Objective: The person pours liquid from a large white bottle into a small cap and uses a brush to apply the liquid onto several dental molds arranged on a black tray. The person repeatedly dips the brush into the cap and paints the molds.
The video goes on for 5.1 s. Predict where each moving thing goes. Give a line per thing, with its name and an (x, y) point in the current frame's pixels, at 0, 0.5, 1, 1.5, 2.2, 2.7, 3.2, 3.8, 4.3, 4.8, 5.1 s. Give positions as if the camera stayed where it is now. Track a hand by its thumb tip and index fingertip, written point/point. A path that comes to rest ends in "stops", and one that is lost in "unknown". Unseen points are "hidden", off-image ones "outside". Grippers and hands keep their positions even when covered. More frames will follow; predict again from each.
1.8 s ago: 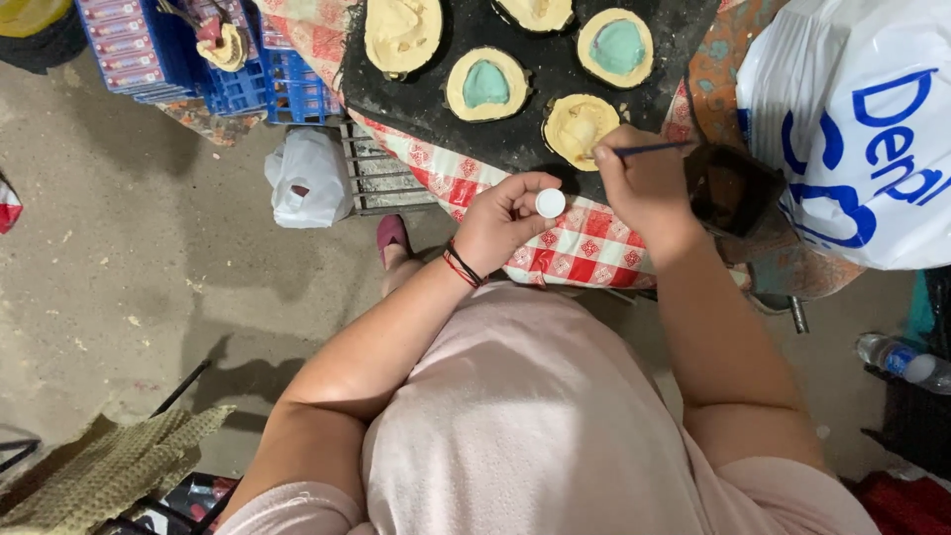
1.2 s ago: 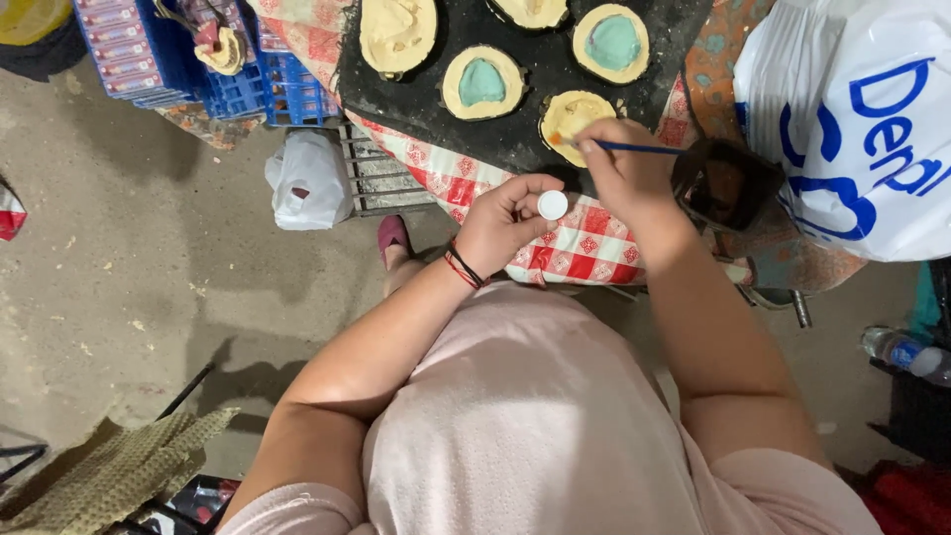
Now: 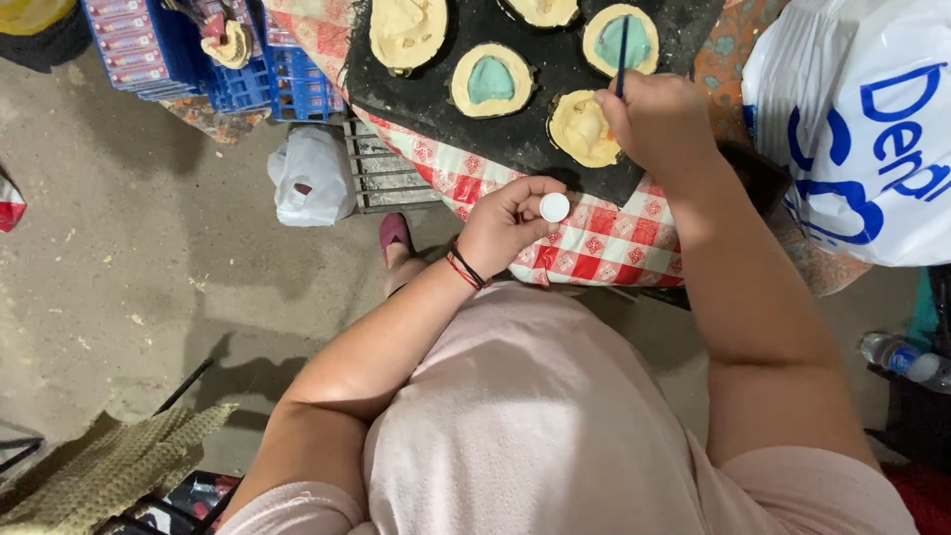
small white bottle cap: (554, 208) (556, 207) (556, 207) (556, 207) (557, 208) (555, 210) (560, 213) (558, 210) (559, 209) (560, 198) (548, 189)
blue-handled paintbrush: (620, 80) (617, 80) (628, 95) (624, 97) (626, 117) (687, 56) (657, 105) (652, 98) (638, 95) (660, 215) (689, 140)
left hand: (558, 225)/(562, 191) (559, 226)/(564, 190) (559, 226)/(564, 191) (560, 227)/(563, 191) (560, 226)/(565, 192) (561, 229)/(565, 193) (563, 231)/(569, 198) (562, 231)/(568, 196) (560, 228)/(566, 193) (565, 219)/(565, 182) (556, 209)/(552, 170)
right hand: (599, 92)/(636, 114) (592, 91)/(624, 102) (603, 101)/(610, 104) (597, 103)/(599, 106) (592, 110)/(583, 110) (649, 58)/(640, 69) (631, 98)/(619, 106) (627, 101)/(628, 112) (620, 103)/(645, 132) (597, 200)/(585, 208) (667, 131)/(652, 162)

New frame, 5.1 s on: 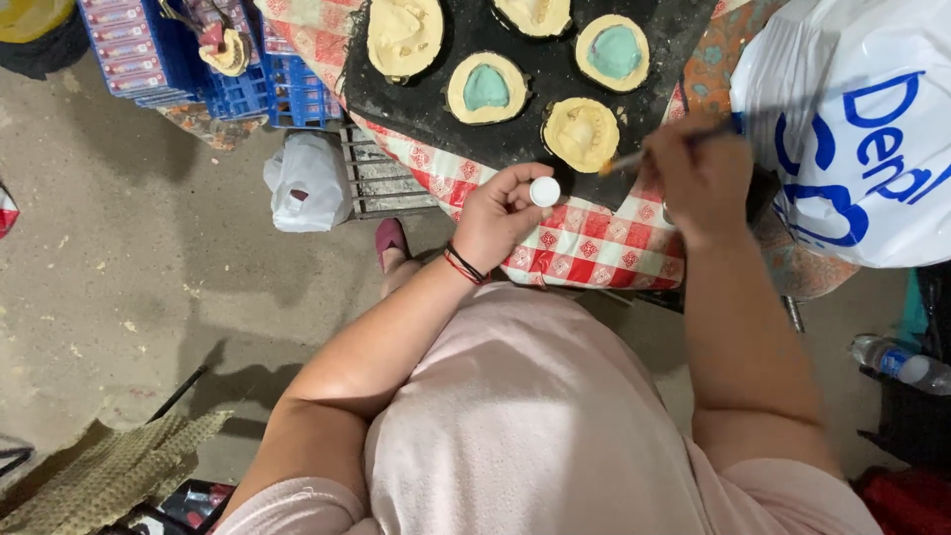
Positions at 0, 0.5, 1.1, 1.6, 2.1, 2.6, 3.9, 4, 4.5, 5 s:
small white bottle cap: (544, 192) (544, 201) (546, 202) (548, 206) (551, 206) (550, 207) (566, 160) (566, 157) (567, 144) (568, 132)
blue-handled paintbrush: (681, 143) (641, 92) (604, 87) (632, 91) (680, 73) (687, 47) (659, 183) (651, 198) (678, 133) outside
left hand: (551, 211)/(547, 173) (551, 219)/(551, 183) (554, 220)/(555, 185) (554, 223)/(555, 188) (556, 225)/(559, 189) (553, 227)/(557, 191) (574, 186)/(573, 146) (573, 182)/(575, 142) (572, 165)/(574, 124) (572, 154)/(576, 113)
right hand: (659, 134)/(644, 165) (615, 108)/(630, 127) (591, 103)/(631, 118) (638, 83)/(630, 99) (645, 94)/(639, 109) (645, 60)/(636, 64) (600, 173)/(593, 164) (603, 179)/(591, 166) (626, 132)/(609, 133) outside

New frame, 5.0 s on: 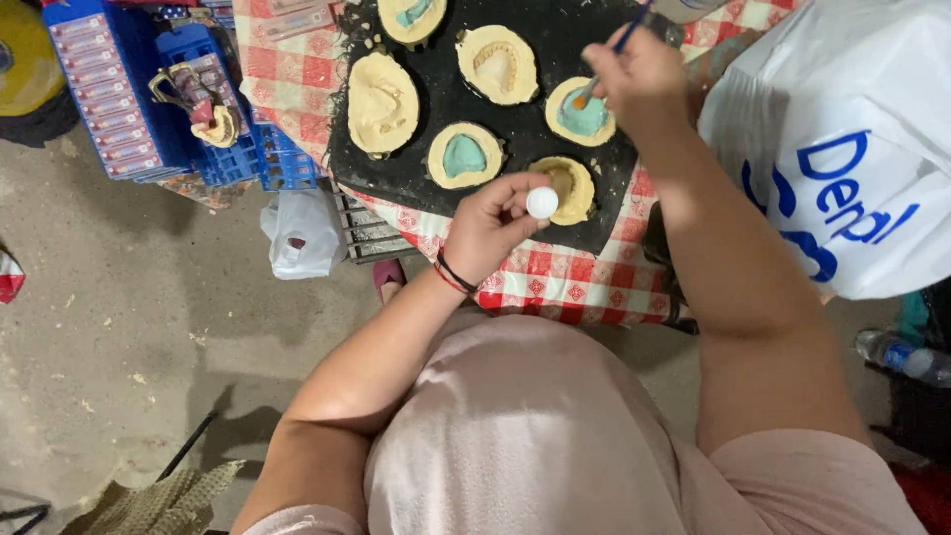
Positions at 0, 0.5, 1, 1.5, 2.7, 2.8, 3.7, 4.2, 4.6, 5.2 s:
small white bottle cap: (542, 202) (538, 206) (546, 212) (557, 217) (564, 216) (565, 214) (565, 174) (556, 178) (552, 196) (554, 204)
blue-handled paintbrush: (618, 48) (585, 35) (637, 41) (637, 66) (676, 68) (700, 59) (666, 168) (649, 63) (603, 57) (644, 38)
left hand: (548, 221)/(548, 186) (543, 223)/(545, 189) (549, 229)/(553, 197) (559, 236)/(565, 202) (566, 234)/(572, 200) (566, 231)/(573, 197) (573, 193)/(570, 156) (562, 193)/(561, 161) (558, 211)/(557, 178) (559, 220)/(561, 187)
right hand: (590, 47)/(591, 59) (559, 49)/(574, 60) (606, 59)/(644, 90) (607, 68)/(614, 94) (638, 80)/(626, 97) (665, 60)/(646, 87) (605, 161)/(592, 161) (616, 69)/(618, 104) (580, 68)/(608, 75) (604, 59)/(608, 84)

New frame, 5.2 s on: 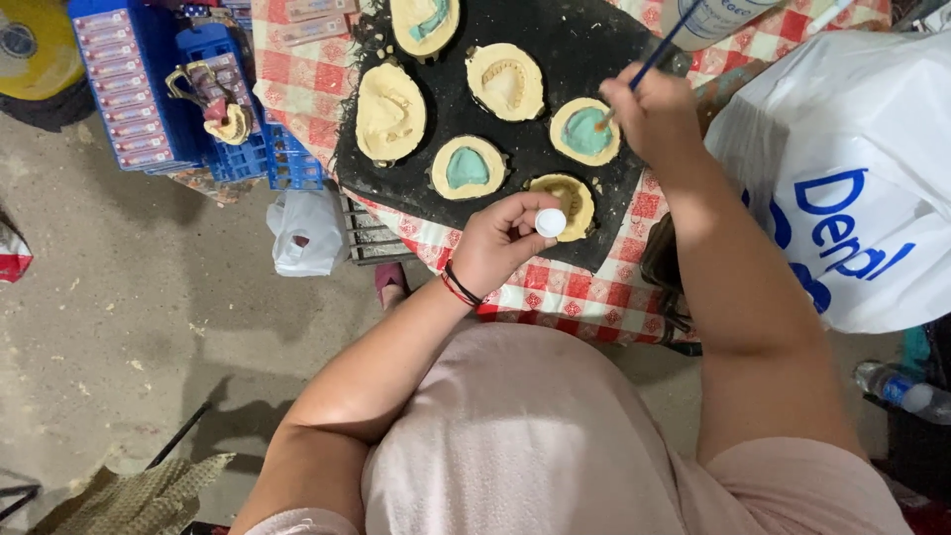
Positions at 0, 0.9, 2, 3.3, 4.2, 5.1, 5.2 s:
small white bottle cap: (550, 223) (550, 230) (551, 235) (542, 238) (556, 237) (564, 204) (564, 205)
blue-handled paintbrush: (648, 65) (638, 90) (607, 96) (624, 44) (676, 105) (653, 248) (659, 251)
left hand: (554, 239)/(557, 207) (556, 247)/(559, 214) (554, 252)/(559, 219) (546, 255)/(550, 223) (559, 255)/(562, 222) (570, 225)/(571, 188) (568, 225)/(569, 188)
right hand: (608, 83)/(611, 108) (594, 105)/(588, 123) (577, 103)/(573, 120) (590, 53)/(590, 69) (628, 105)/(626, 125) (591, 225)/(588, 216) (594, 227)/(590, 220)

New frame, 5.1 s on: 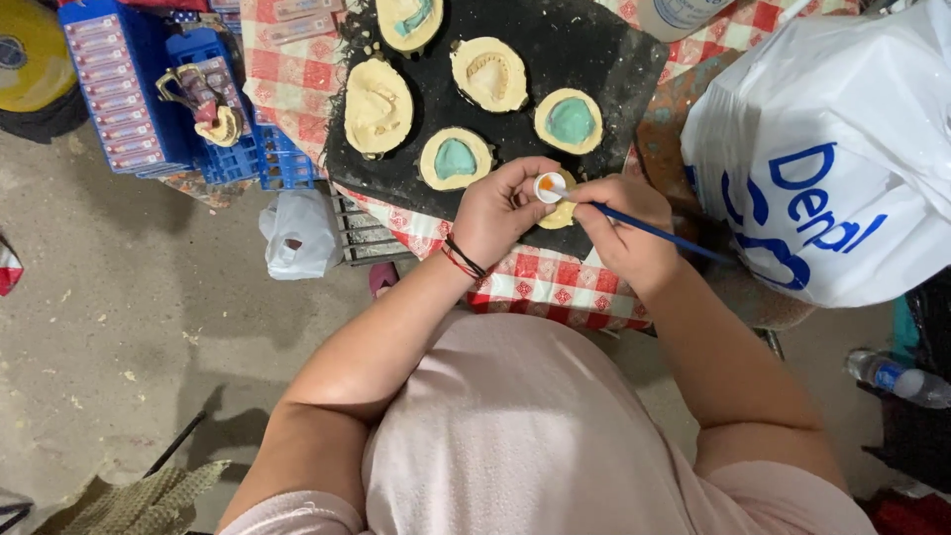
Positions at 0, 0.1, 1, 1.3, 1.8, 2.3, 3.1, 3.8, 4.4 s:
small white bottle cap: (550, 187) (550, 188) (532, 195) (533, 197) (535, 202) (535, 206) (533, 211) stops
blue-handled paintbrush: (636, 223) (642, 225) (631, 109) (620, 94) (647, 90) (649, 100) (619, 55) (637, 73) (630, 127)
left hand: (556, 207)/(556, 171) (554, 208)/(555, 171) (541, 214)/(537, 180) (541, 218)/(539, 182) (543, 220)/(542, 186) (543, 226)/(542, 189) (539, 233)/(539, 196) (541, 232)/(544, 196) (547, 235)/(548, 199)
right hand: (576, 204)/(572, 196) (579, 204)/(575, 199) (600, 101)/(600, 109) (594, 100)/(600, 104) (616, 110)/(611, 123) (614, 118)/(605, 128) (590, 70)/(590, 77) (606, 78)/(599, 84) (604, 136)/(599, 140)

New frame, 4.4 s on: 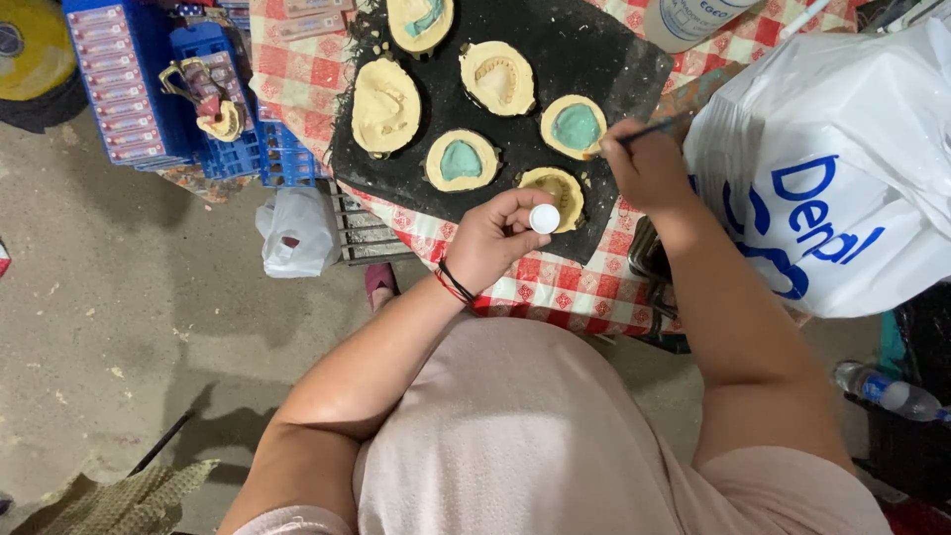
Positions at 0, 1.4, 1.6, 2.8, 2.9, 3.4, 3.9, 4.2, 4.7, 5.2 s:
small white bottle cap: (544, 218) (537, 221) (535, 221) (517, 242) (516, 242) (506, 246) (501, 238) (505, 240) (497, 255) (498, 254)
blue-handled paintbrush: (636, 135) (605, 62) (634, 91) (628, 89) (607, 91) (675, 70) (590, 267) (569, 299) (605, 181) (599, 189)
left hand: (554, 240)/(555, 204) (542, 242)/(544, 207) (541, 241)/(542, 206) (522, 260)/(524, 228) (521, 260)/(522, 229) (513, 263)/(510, 231) (509, 258)/(504, 223) (511, 260)/(506, 227) (504, 274)/(500, 239) (500, 273)/(499, 240)
right hand: (609, 143)/(604, 148) (589, 77)/(590, 84) (606, 96)/(605, 102) (596, 103)/(587, 105) (577, 110)/(569, 115) (642, 73)/(631, 79) (548, 262)/(537, 255) (525, 276)/(518, 273) (579, 181)/(574, 184) (568, 192)/(565, 193)

